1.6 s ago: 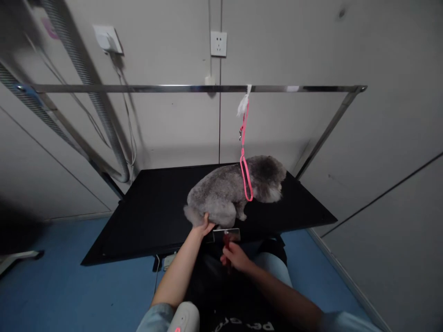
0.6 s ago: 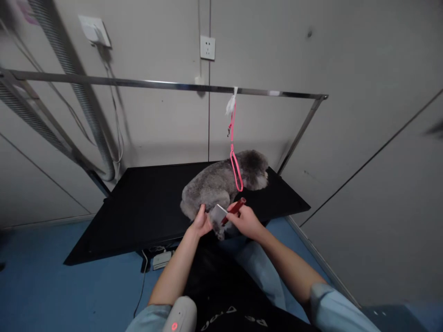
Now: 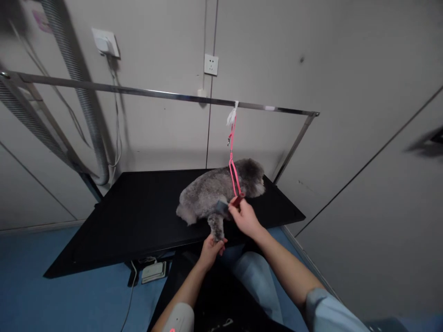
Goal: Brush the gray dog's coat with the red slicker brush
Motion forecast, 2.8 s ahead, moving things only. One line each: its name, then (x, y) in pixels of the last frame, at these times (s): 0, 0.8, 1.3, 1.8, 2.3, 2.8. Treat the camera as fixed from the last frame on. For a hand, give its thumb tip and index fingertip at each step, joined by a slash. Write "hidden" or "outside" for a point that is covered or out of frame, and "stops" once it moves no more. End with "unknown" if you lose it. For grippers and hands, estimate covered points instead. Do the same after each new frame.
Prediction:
red slicker brush: (228, 207) (225, 207) (224, 207) (220, 219) (225, 222) (217, 209)
left hand: (225, 241)/(223, 239) (221, 247)/(220, 246) (215, 248)/(216, 253) (214, 251)/(214, 253) (217, 244)/(216, 239) (194, 208)/(203, 205)
right hand: (225, 212)/(225, 210) (221, 215)/(221, 212) (221, 216)/(220, 213) (221, 220)/(220, 218) (230, 214)/(229, 211) (222, 205)/(222, 203)

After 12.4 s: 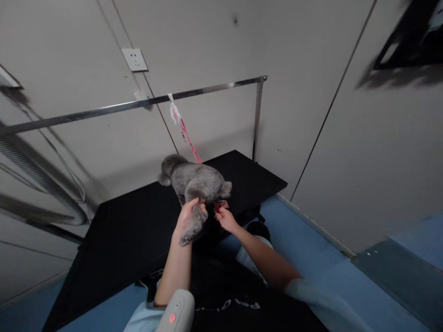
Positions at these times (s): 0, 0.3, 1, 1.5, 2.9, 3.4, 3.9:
red slicker brush: (219, 207) (219, 210) (214, 208) (219, 221) (205, 226) (203, 234) (200, 263)
left hand: (200, 199)/(202, 200) (201, 202)/(204, 203) (192, 199)/(195, 200) (193, 201)/(197, 201) (185, 210)/(202, 209) unknown
right hand: (214, 216)/(215, 217) (215, 219)/(215, 220) (215, 214)/(215, 214) (213, 219)/(215, 223) (206, 241)/(207, 245) (200, 235)/(201, 241) (202, 260)/(204, 266)

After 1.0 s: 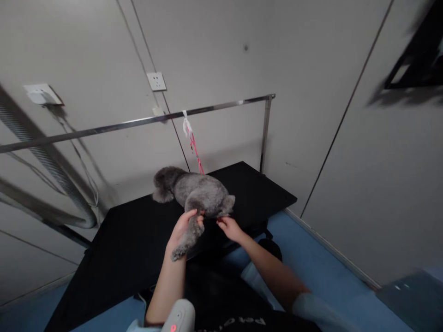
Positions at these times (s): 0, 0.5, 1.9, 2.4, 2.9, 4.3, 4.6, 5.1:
red slicker brush: (219, 220) (224, 235) (210, 239) (207, 248) (202, 281) (221, 247) (222, 235) (226, 263)
left hand: (198, 210)/(201, 211) (199, 212)/(203, 213) (191, 221)/(207, 221) unknown
right hand: (220, 227)/(221, 227) (218, 232)/(220, 237) (210, 256)/(211, 260) (204, 249)/(205, 256) (205, 277)/(206, 284) (220, 258)/(220, 260) (222, 249)/(223, 253) (226, 259)/(228, 265)

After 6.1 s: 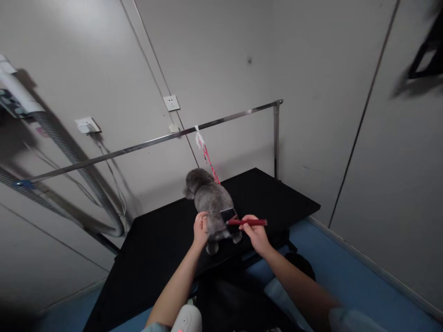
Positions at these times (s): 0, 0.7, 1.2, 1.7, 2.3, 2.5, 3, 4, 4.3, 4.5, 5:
red slicker brush: (237, 221) (233, 223) (243, 223) (244, 243) (246, 287) (240, 247) (252, 202) (242, 203) (239, 204) (233, 208) (235, 219)
left hand: (203, 216)/(208, 215) (210, 213)/(214, 215) (217, 212)/(220, 216) (221, 225)/(221, 224) (227, 228)/(226, 238) (227, 231)/(225, 241) (220, 234)/(220, 244) (217, 234)/(218, 241) (215, 235)/(216, 241) (216, 235)/(218, 242) (216, 235)/(216, 245)
right hand: (239, 223)/(238, 221) (242, 220)/(241, 217) (253, 217)/(253, 215) (236, 230)/(238, 234) (248, 311)/(247, 303) (241, 248)/(243, 243) (244, 209)/(246, 207) (235, 211)/(235, 209) (234, 210)/(234, 208) (230, 213)/(230, 211) (234, 218)/(235, 216)

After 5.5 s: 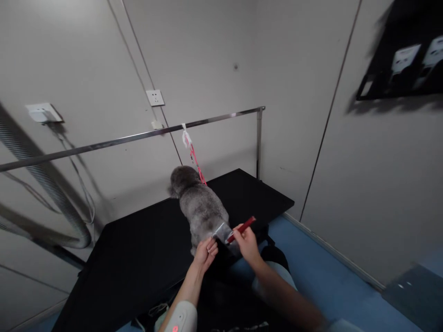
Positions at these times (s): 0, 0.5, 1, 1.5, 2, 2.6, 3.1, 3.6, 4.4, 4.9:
red slicker brush: (231, 234) (231, 238) (246, 225) (237, 209) (223, 215) (245, 202) (212, 213) (200, 249) (200, 214) (201, 219)
gray dog: (201, 207) (201, 210) (204, 209) (203, 209) (200, 206) (202, 204) (197, 208) (195, 215) (191, 225) (192, 216)
left hand: (213, 238)/(208, 247) (217, 236)/(215, 243) (217, 239)/(210, 249) (214, 242)/(205, 254) (214, 242)/(208, 253) (215, 242)/(213, 233) (197, 249)/(199, 254) unknown
right hand: (238, 231)/(240, 230) (241, 231)/(242, 230) (242, 226)/(244, 225) (233, 214)/(234, 212) (222, 216)/(222, 213) (240, 201)/(242, 203) (215, 209)/(219, 208) (204, 230)/(206, 229) (198, 222)/(197, 220) (206, 214)/(207, 213)

